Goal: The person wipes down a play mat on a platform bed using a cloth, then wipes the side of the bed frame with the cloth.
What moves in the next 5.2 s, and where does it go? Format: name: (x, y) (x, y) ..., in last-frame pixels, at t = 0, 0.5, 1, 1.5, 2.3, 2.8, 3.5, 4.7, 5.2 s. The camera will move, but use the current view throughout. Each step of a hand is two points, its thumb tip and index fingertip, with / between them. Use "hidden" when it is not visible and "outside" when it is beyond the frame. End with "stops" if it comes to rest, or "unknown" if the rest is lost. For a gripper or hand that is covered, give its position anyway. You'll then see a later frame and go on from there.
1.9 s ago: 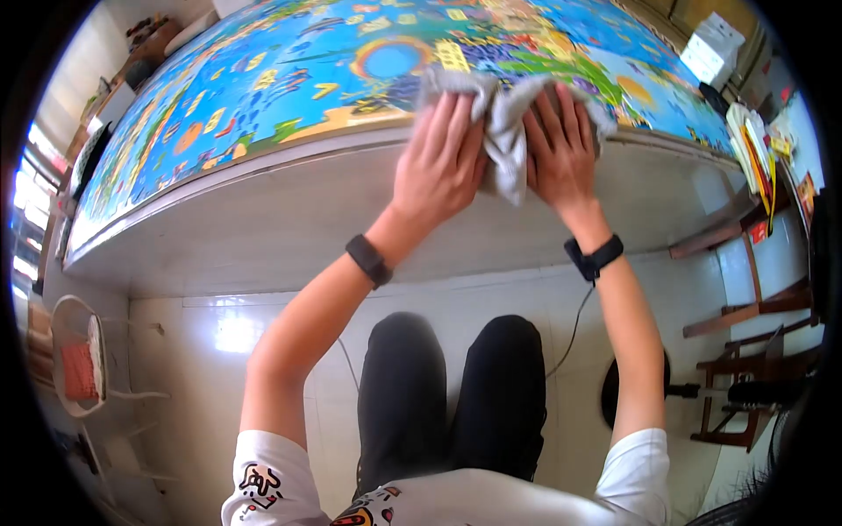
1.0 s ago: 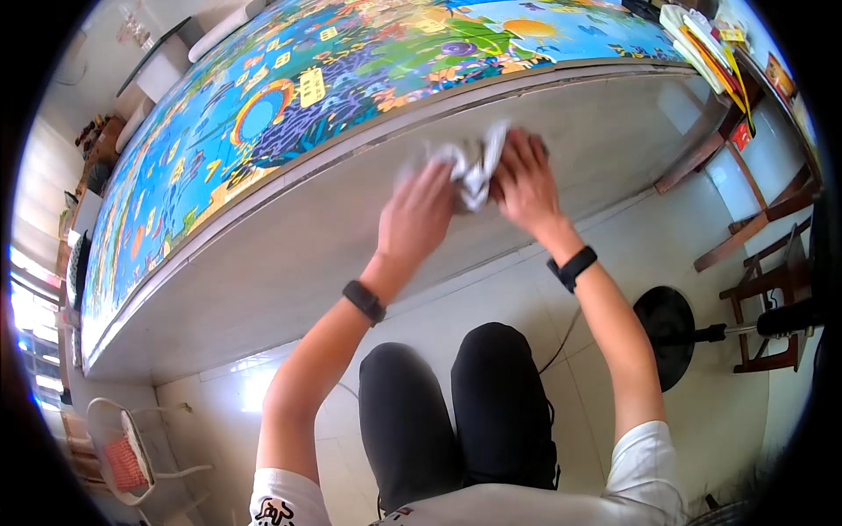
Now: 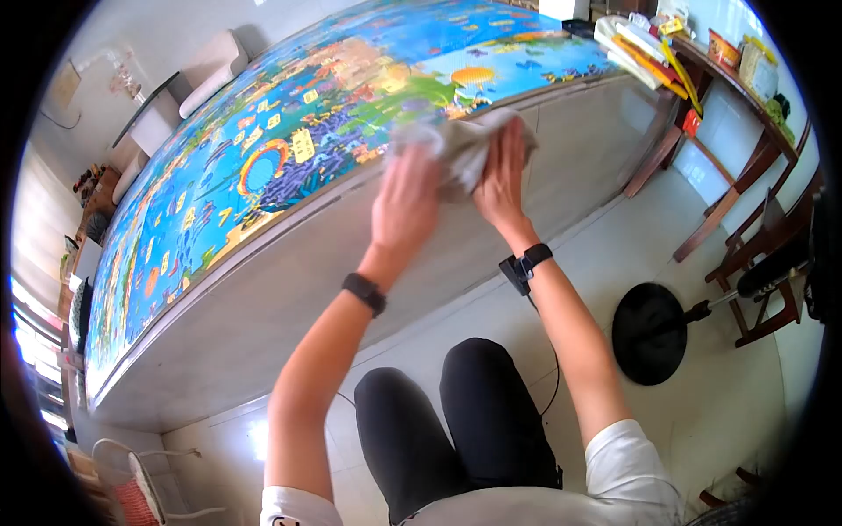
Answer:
light grey cloth: (463, 147) (376, 180) (548, 100) (568, 111) (453, 188) (471, 269) (404, 268) (368, 330) (228, 317)
left hand: (426, 194)/(428, 158) (333, 238)/(339, 201) (523, 132)/(533, 103) (542, 136)/(564, 108) (429, 220)/(431, 196) (443, 286)/(462, 264) (375, 297)/(384, 276) (354, 358)/(352, 341) (226, 339)/(204, 328)
right hand: (477, 166)/(486, 133) (413, 187)/(397, 160) (564, 113)/(558, 91) (553, 127)/(580, 107) (481, 199)/(491, 168) (475, 275)/(485, 254) (436, 272)/(421, 268) (387, 321)/(369, 325) (253, 318)/(226, 315)

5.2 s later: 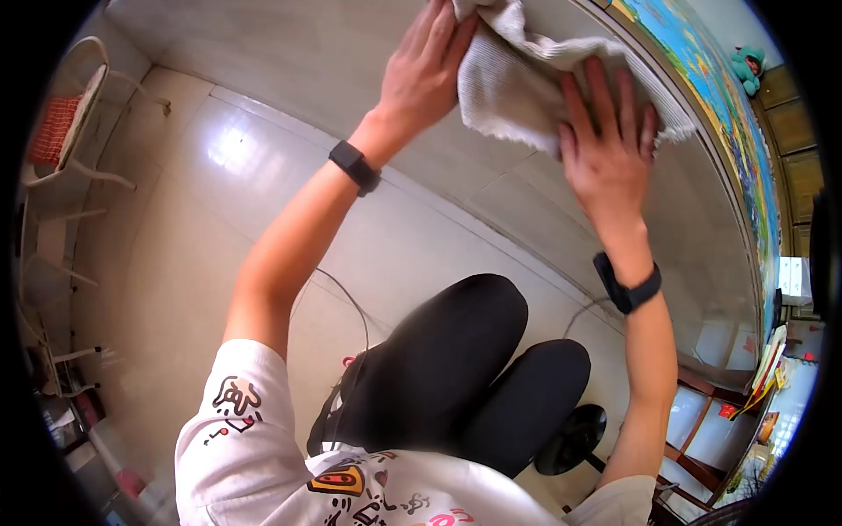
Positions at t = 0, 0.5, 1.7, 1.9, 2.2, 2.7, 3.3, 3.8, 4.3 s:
light grey cloth: (539, 76) (463, 177) (726, 117) (727, 109) (726, 107) (722, 107) outside outside outside
left hand: (459, 68)/(474, 27) (420, 198)/(430, 166) (717, 110)/(717, 74) (720, 103)/(712, 71) (711, 93)/(708, 70) (716, 91)/(707, 69) outside outside outside
right hand: (569, 129)/(562, 82) (496, 199)/(477, 176) (728, 137)/(734, 116) (726, 112)/(734, 105) (723, 105)/(726, 98) (715, 117)/(716, 102) outside outside outside

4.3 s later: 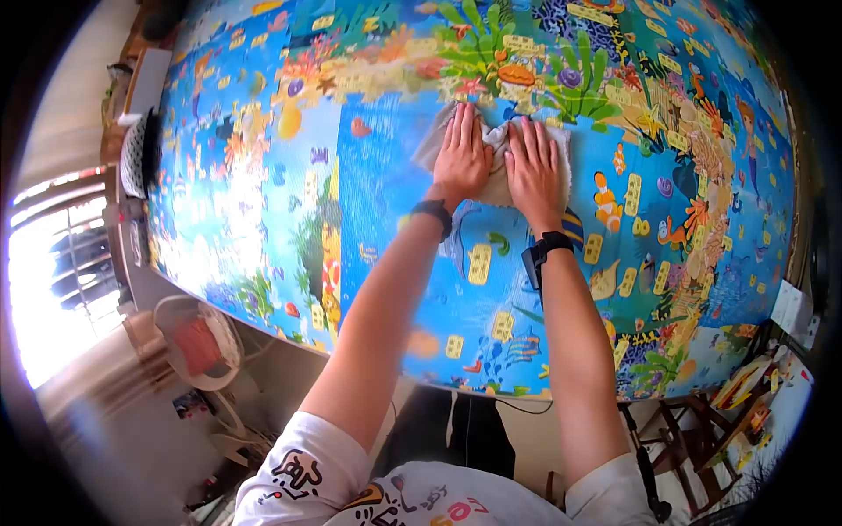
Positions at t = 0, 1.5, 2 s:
light grey cloth: (496, 155) (316, 346) (168, 434)
left hand: (488, 148)/(475, 112) (306, 348)/(314, 335) (184, 452)/(170, 442)
right hand: (508, 153)/(512, 125) (322, 336)/(321, 315) unknown

